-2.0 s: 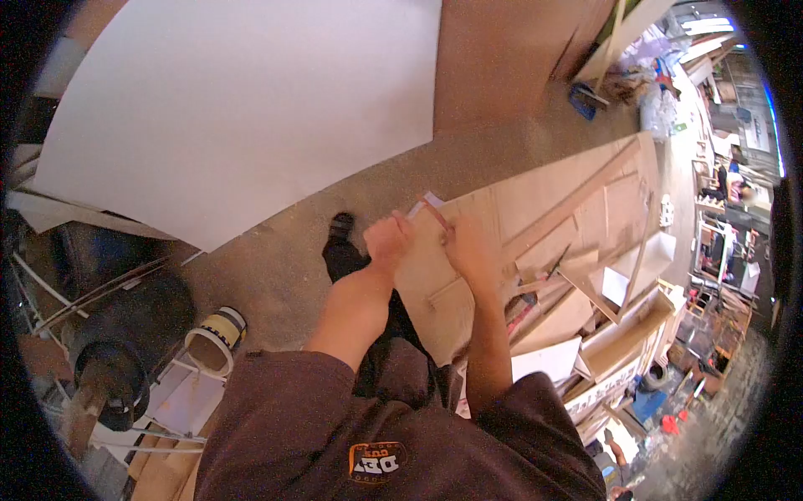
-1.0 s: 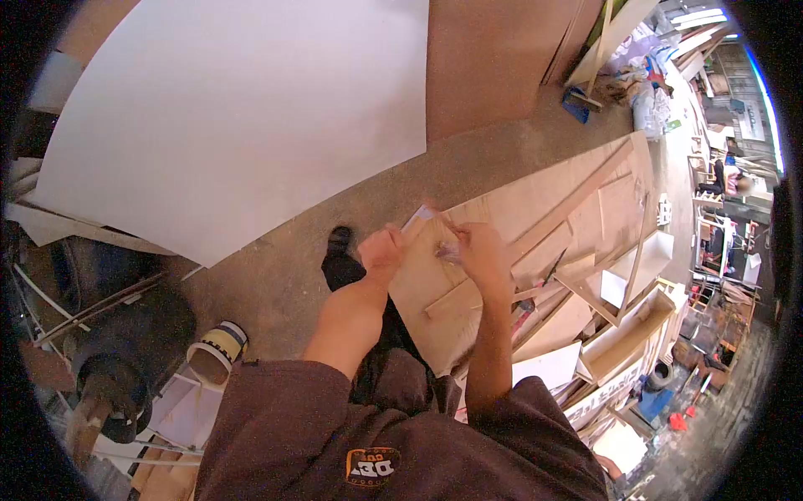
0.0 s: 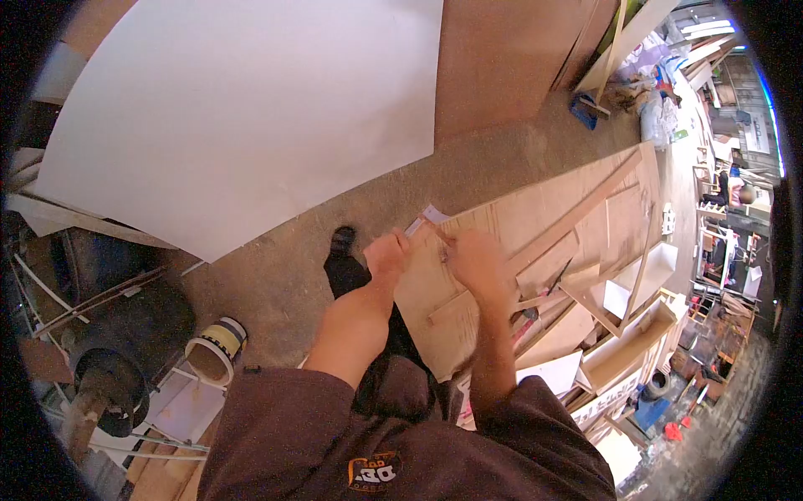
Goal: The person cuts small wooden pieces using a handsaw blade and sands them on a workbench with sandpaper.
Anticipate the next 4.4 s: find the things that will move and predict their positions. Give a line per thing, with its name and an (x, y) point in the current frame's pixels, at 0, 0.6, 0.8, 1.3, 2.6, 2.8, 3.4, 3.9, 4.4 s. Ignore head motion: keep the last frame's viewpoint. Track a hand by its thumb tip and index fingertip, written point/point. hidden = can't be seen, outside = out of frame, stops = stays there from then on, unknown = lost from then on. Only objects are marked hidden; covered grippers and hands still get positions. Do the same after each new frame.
red hacksaw blade: (439, 232) (428, 213) (443, 237) (433, 224) (631, 374) (636, 437) (617, 457) (604, 445) (620, 439)
thin plywood strip: (412, 229) (414, 228) (413, 229) (413, 229) (555, 405) (587, 468) (597, 464) (600, 440) (594, 444)
left hand: (399, 229)/(394, 244) (398, 227)/(394, 242) (401, 232)/(396, 247) (400, 230)/(395, 245) (597, 420)/(612, 392) (605, 473)/(626, 454) (598, 478)/(610, 458) (597, 454)/(600, 441) (598, 451)/(598, 439)
right hand: (452, 249)/(458, 250) (430, 219)/(436, 219) (459, 248)/(463, 249) (447, 236)/(448, 232) (589, 427)/(588, 411) (607, 467)/(616, 451) (630, 462)/(612, 449) (630, 443)/(609, 432) (631, 437)/(614, 434)

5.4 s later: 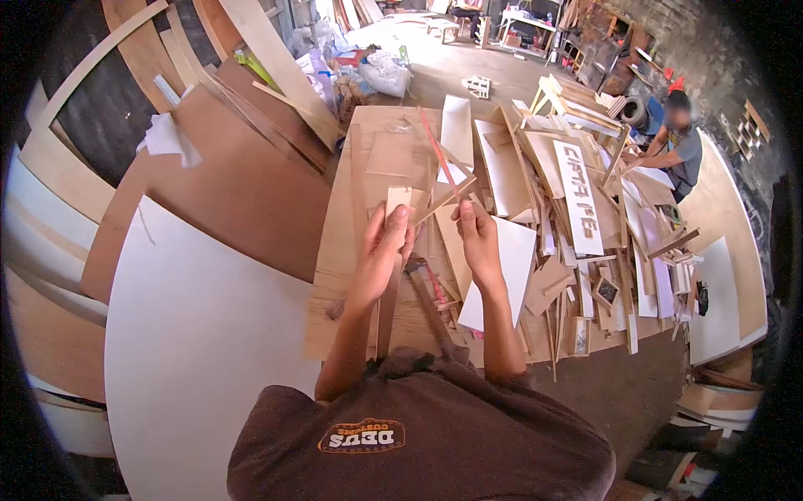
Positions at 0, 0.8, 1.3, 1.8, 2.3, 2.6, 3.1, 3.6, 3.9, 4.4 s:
red hacksaw blade: (440, 160) (499, 166) (406, 194) (343, 179) (333, 201) (327, 193) (332, 192) (401, 161) (370, 182) (332, 222)
thin plywood strip: (393, 257) (388, 267) (375, 263) (354, 274) (352, 252) (352, 250) (355, 239) (316, 240) (340, 273) (327, 301)
left hand: (402, 208)/(412, 218) (391, 221)/(409, 235) (374, 208)/(395, 227) (331, 231)/(364, 244) (333, 239)/(368, 247) (338, 228)/(367, 245) (332, 219)/(362, 239) (294, 216)/(325, 226) (335, 231)/(346, 237) (308, 245)/(324, 256)
right hand: (465, 202)/(456, 221) (467, 170)/(457, 181) (420, 224)/(412, 220) (383, 239)/(382, 225) (369, 244)/(369, 240) (366, 242)/(369, 238) (365, 237)/(363, 223) (417, 225)/(419, 213) (395, 249)/(394, 243) (359, 281)/(354, 265)

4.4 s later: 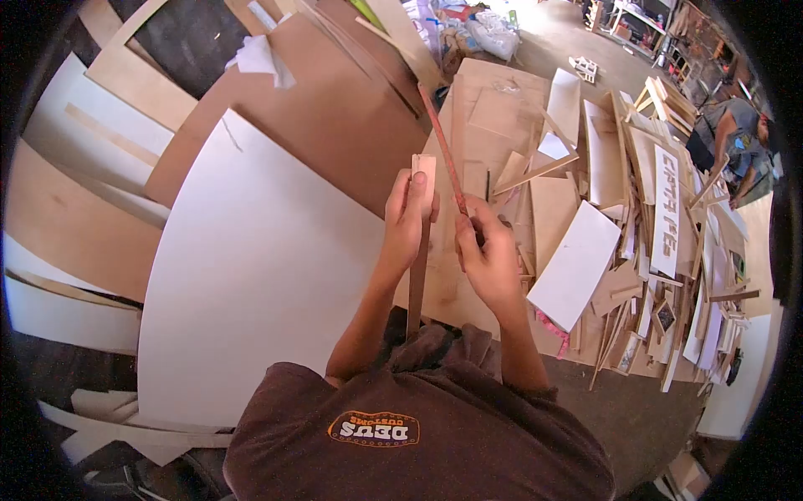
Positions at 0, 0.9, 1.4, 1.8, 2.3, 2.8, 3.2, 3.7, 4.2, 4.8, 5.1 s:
red hacksaw blade: (447, 157) (346, 240) (352, 243) (358, 248) (367, 257) (354, 257) (363, 260) (354, 256) (361, 261) (352, 256) (352, 255)
thin plywood strip: (420, 238) (380, 322) (389, 312) (394, 315) (405, 313) stops
left hand: (415, 174)/(428, 190) (375, 261)/(372, 271) (381, 268)/(376, 275) (377, 265)/(376, 273) (381, 270)/(376, 276) (379, 272)/(376, 276) (384, 275)/(380, 277) (384, 273)/(379, 273) stops
right hand: (461, 224)/(459, 206) (351, 260)/(358, 258) (350, 260)/(367, 259) (365, 264)/(376, 265) (373, 271)/(377, 268) (355, 270)/(358, 267) (364, 278)/(367, 274) (358, 270)/(355, 260) (360, 281)/(363, 279) (354, 269)/(351, 257) (356, 271)/(353, 263)

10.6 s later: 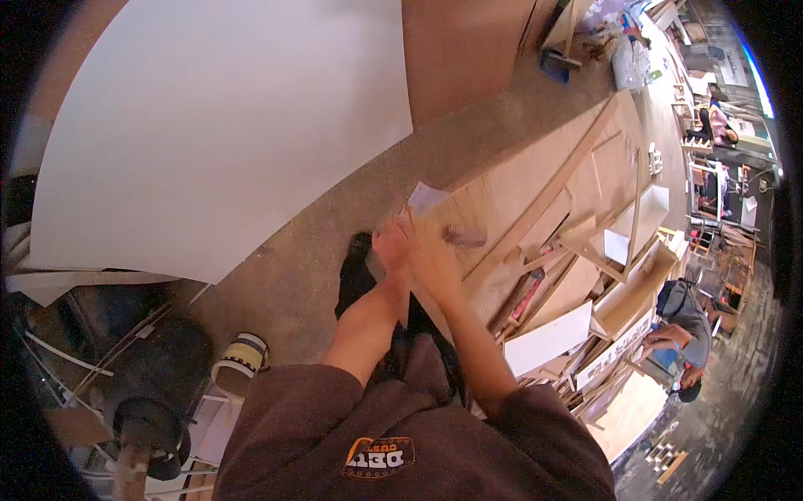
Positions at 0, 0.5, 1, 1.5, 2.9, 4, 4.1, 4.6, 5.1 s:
red hacksaw blade: (409, 217) (406, 208) (407, 204) (402, 203) (404, 200) (407, 208) (407, 211) (433, 175) (508, 222)
thin plywood strip: (404, 288) (404, 283) (404, 285) (399, 224) (398, 225) (407, 281) (405, 280) (407, 267) (405, 264)
right hand: (408, 237)/(403, 209) (412, 219)/(412, 211) (425, 208)/(425, 207) (426, 206)/(426, 205) (406, 214)/(415, 218) (411, 225)/(415, 217) (411, 231)/(412, 206) (442, 206)/(447, 212) (448, 191)/(452, 187)

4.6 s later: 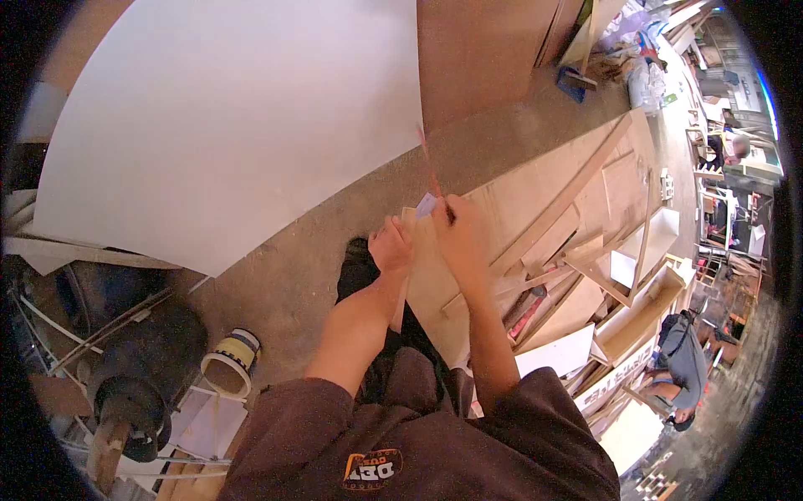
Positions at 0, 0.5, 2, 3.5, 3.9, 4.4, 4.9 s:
red hacksaw blade: (433, 175) (508, 227) (424, 265) (409, 221) (410, 222) (411, 215) (412, 231)
thin plywood strip: (403, 273) (401, 270) (400, 282) (400, 289) stops
right hand: (440, 208)/(445, 215) (445, 190)/(450, 186) (394, 224)/(407, 206) (409, 249)/(410, 233) (408, 243)/(398, 220) (421, 238)/(413, 211) (414, 248)/(413, 222)

